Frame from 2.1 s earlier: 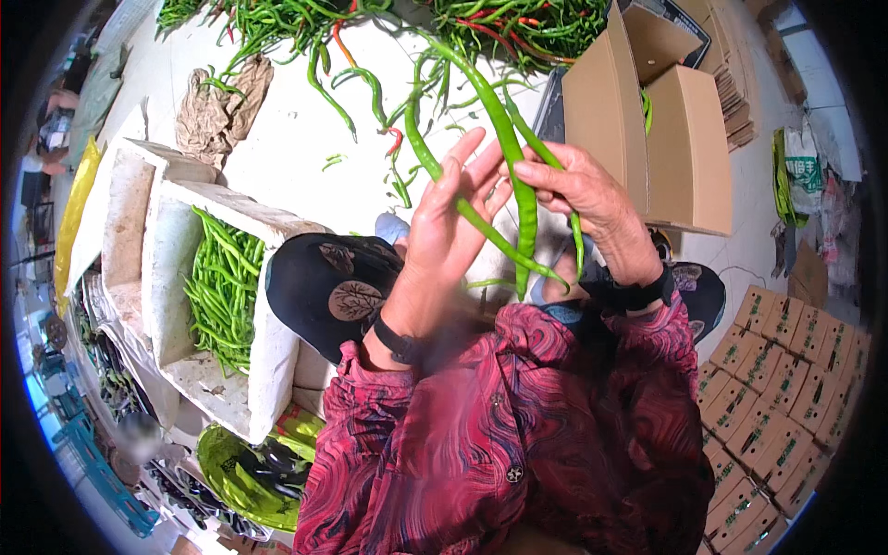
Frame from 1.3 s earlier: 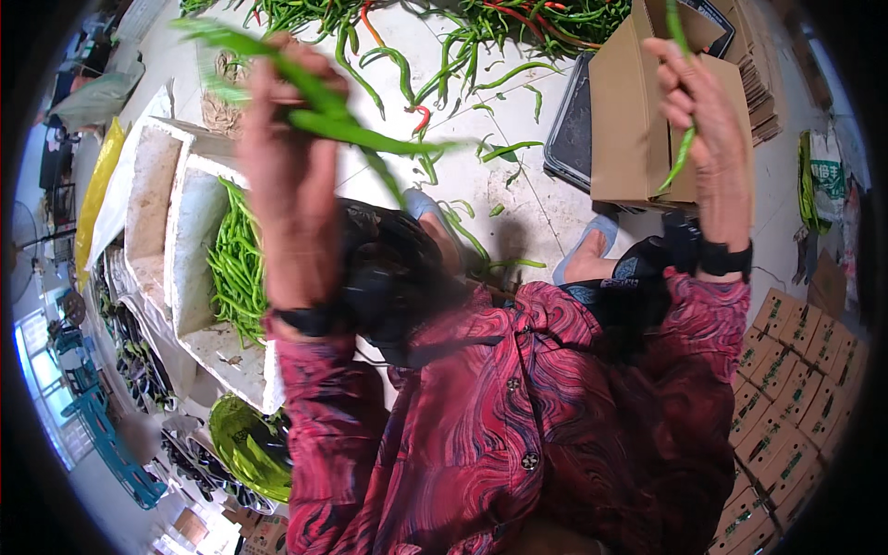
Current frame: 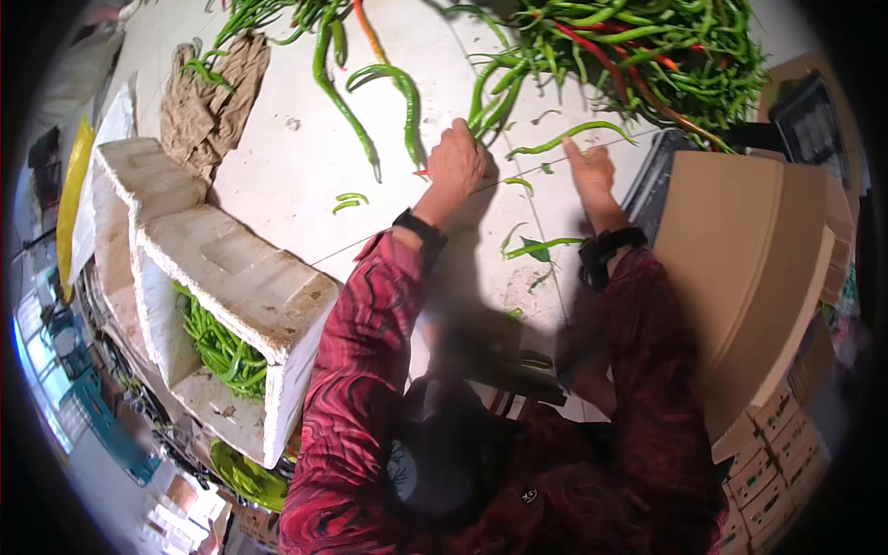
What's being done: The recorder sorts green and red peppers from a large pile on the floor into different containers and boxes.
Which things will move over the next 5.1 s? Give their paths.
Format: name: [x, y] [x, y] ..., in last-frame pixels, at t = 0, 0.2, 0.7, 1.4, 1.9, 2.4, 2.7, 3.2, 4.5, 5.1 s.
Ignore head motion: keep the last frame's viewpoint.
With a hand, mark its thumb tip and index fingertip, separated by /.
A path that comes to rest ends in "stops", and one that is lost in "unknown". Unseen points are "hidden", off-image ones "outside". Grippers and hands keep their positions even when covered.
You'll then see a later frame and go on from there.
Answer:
handful of green peppers: [486, 108] [404, 140] [360, 112] [434, 194] [248, 478] [482, 477] [483, 445] [490, 440] [530, 466] [479, 441]
slender wavy green pepper: [573, 132] [565, 134] [552, 113] [528, 254] [608, 506] outside outside outside [745, 496] hidden
long green pepper: hidden [511, 117] [511, 117] [501, 228] [523, 289] [542, 485] [531, 459] [531, 457] hidden hidden
thick curved green pepper: [408, 92] [408, 92] [408, 92] [455, 170] outside [495, 506] [480, 469] [488, 469] [579, 488] [680, 473]
left hand: [468, 148]/[459, 136] [400, 168]/[389, 155] [382, 131]/[367, 132] [453, 238]/[452, 221] [405, 539]/[374, 417] [528, 489]/[548, 451] [513, 462]/[527, 412] [517, 455]/[524, 410] [566, 488]/[579, 444] [514, 454]/[529, 414]
right hand: [560, 141]/[585, 151] [560, 133]/[582, 141] [528, 117]/[542, 125] [506, 262]/[500, 250] [520, 417]/[529, 357] [620, 484]/[560, 463] [611, 477]/[561, 456] [588, 481]/[549, 456] [776, 434]/[812, 372] [692, 475]/[660, 448]

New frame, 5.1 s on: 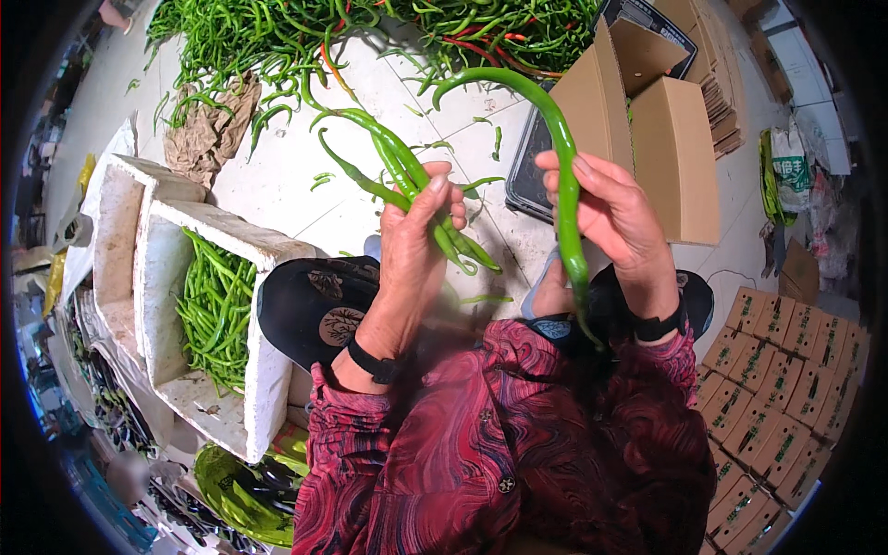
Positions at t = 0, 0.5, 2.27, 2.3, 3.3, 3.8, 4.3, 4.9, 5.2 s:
handful of green peppers: [412, 187] [414, 195] [446, 211] [445, 216] [404, 212] [189, 257] hidden hidden hidden
thick curved green pepper: [565, 153] [583, 170] hidden hidden hidden hidden hidden hidden hidden
small curved red pepper: [421, 189] [421, 189] [421, 189] [421, 189] [421, 189] [421, 189] [421, 189] [455, 200] [415, 187]
small green peppers: hidden hidden [388, 204] [388, 204] [388, 204] [388, 204] [389, 197] [448, 176] [402, 170]
hooked green pepper: hidden hidden hidden hidden [437, 285] [431, 267] [483, 227] [463, 174] [434, 177]
left hand: [435, 180]/[442, 168] [424, 174]/[437, 158] [471, 195]/[498, 200] [467, 191]/[501, 196] [389, 192]/[400, 171] [198, 294]/[184, 281] [399, 217]/[375, 207] [447, 201]/[443, 185] [412, 194]/[413, 184]
right hand: [583, 158]/[545, 158] [589, 238]/[577, 216] [444, 132]/[448, 146] [445, 135]/[450, 153] [453, 224]/[452, 231] [446, 287]/[459, 277] [473, 245]/[483, 242] [457, 194]/[451, 194] [438, 179]/[426, 183]

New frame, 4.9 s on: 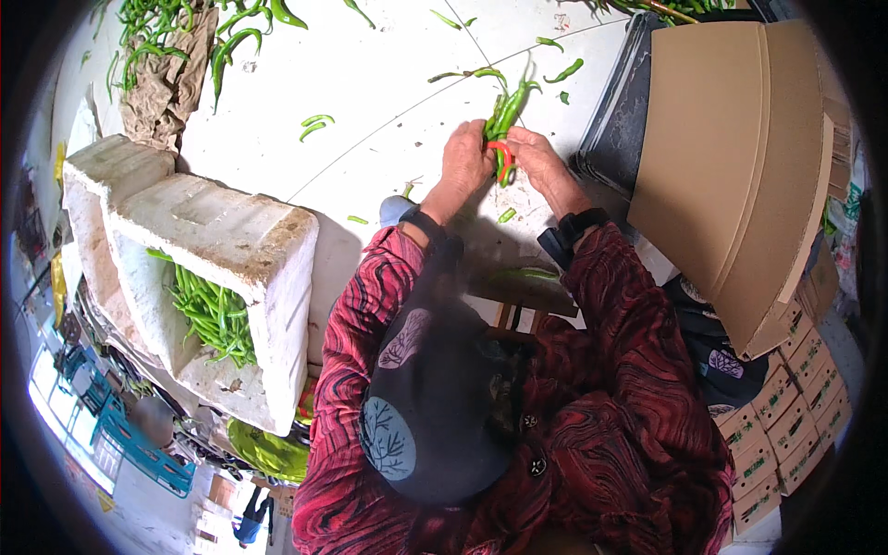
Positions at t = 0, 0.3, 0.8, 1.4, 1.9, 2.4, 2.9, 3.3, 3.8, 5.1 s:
small curved red pepper: [505, 157] [454, 163] [223, 313] hidden hidden hidden hidden hidden hidden hidden
small green peppers: [497, 122] [435, 138] [198, 351] hidden hidden hidden hidden hidden hidden hidden
hooked green pepper: [513, 111] [482, 139] [476, 194] [327, 268] hidden hidden hidden hidden hidden hidden
open cardboard box: [733, 180] [733, 180] [733, 180] [733, 180] [733, 180] [733, 180] [733, 180] [733, 180] [733, 180] [708, 178]
left hand: [491, 148]/[487, 127] [447, 161]/[448, 142] [212, 333]/[177, 325] [362, 363]/[366, 292] [236, 338]/[244, 318] outside outside outside [614, 45]/[616, 26] outside
right hand: [505, 139]/[495, 135] [490, 149]/[469, 144] [484, 232]/[463, 188] [313, 387]/[302, 268] [674, 374]/[645, 336] outside outside outside [805, 430]/[816, 402] [759, 284]/[752, 277]

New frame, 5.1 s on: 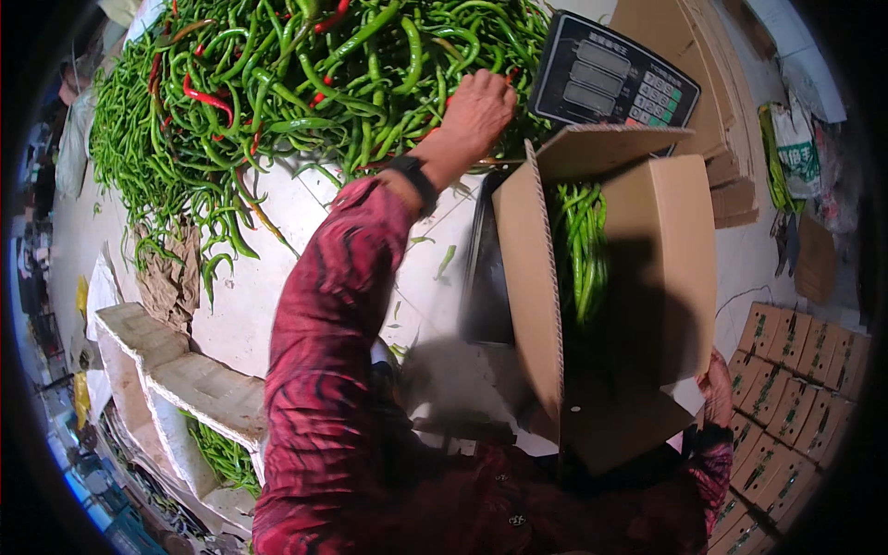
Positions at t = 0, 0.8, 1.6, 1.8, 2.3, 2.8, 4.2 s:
clump of green and red peppers: hidden hidden [313, 91] [313, 91] [350, 92] [360, 84] [350, 207]
open cardboard box: [610, 284] [586, 277] [600, 283] stops
left hand: [498, 110]/[506, 96] [484, 123]/[482, 111] [252, 114]/[235, 112] [312, 109]/[283, 94] [318, 104]/[297, 86] [342, 104]/[350, 93] [311, 186]/[311, 170]
right hand: [706, 347]/[697, 344] [484, 410]/[476, 390] [485, 316]/[494, 296] [414, 173]/[430, 155] [404, 82]/[446, 77] [400, 72]/[410, 60] [403, 184]/[402, 163]

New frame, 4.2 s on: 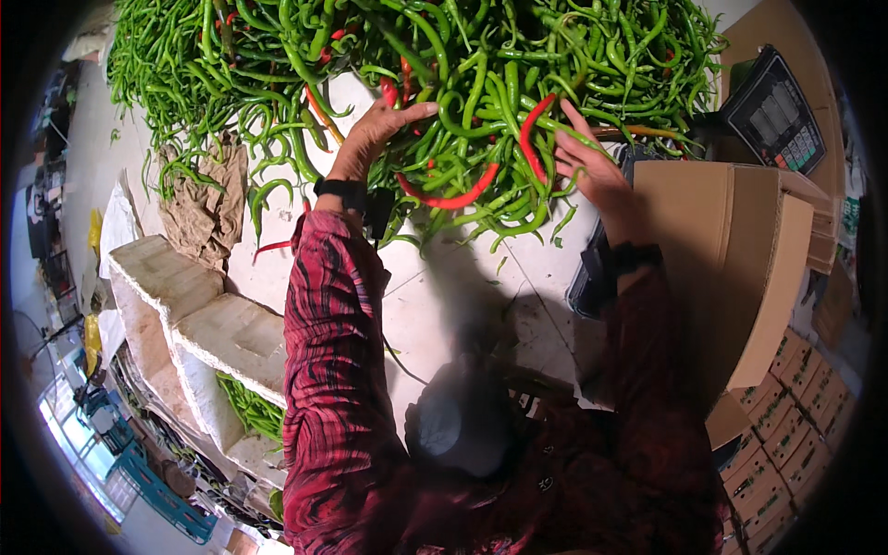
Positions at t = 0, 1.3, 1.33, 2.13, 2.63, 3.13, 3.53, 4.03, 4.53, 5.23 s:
clump of green and red peppers: [483, 146] [422, 227] [422, 227] [422, 227] [422, 227] [422, 227] [422, 227] [422, 227] [422, 227] [417, 283]
long arched green pepper: hidden hidden hidden [719, 304] [716, 277] [716, 277] [745, 311] [777, 357] hidden hidden
left hand: [434, 111]/[421, 90] [564, 344]/[547, 274] [592, 364]/[575, 293] [752, 409]/[749, 385] [501, 395]/[508, 352] [412, 357]/[415, 332] [419, 349]/[425, 331] [426, 325]/[425, 309] [399, 238]/[370, 218] [418, 265]/[395, 241]
right hand: [568, 138]/[556, 111] [637, 469]/[670, 462] [639, 465]/[672, 455] [618, 470]/[634, 452] [609, 475]/[633, 465] [754, 443]/[765, 409] [694, 281]/[688, 262] [775, 366]/[784, 366] [725, 419]/[744, 386] [493, 241]/[504, 208]

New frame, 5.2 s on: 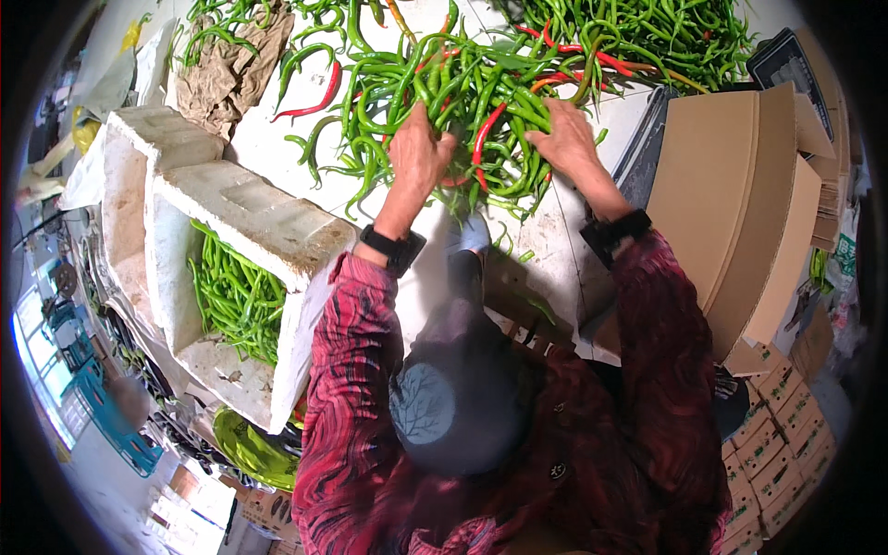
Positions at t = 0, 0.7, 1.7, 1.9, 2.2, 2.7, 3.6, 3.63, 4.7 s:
clump of green and red peppers: [465, 118] [625, 482] stops
bunch of dark green peppers: [423, 97] [306, 157] [493, 210] [563, 160] [689, 292] hidden hidden hidden hidden
bunch of long green peppers: hidden [527, 114] [754, 263] [766, 301] [704, 292] [689, 381] [671, 417] [670, 415] [674, 410]
left hand: [449, 138]/[430, 111] [344, 149]/[330, 130] [590, 187]/[582, 83] [637, 229]/[623, 139] [696, 324]/[693, 249] [724, 375]/[775, 307] [692, 369]/[661, 320] [702, 396]/[673, 341] [588, 453]/[596, 409]
right hand: [530, 130]/[545, 102] [526, 142]/[540, 127] [730, 280]/[732, 229] [723, 326]/[729, 271] [663, 319]/[683, 251] [679, 411]/[679, 348] [664, 439]/[655, 389] [661, 438]/[655, 389] [682, 408]/[683, 369]

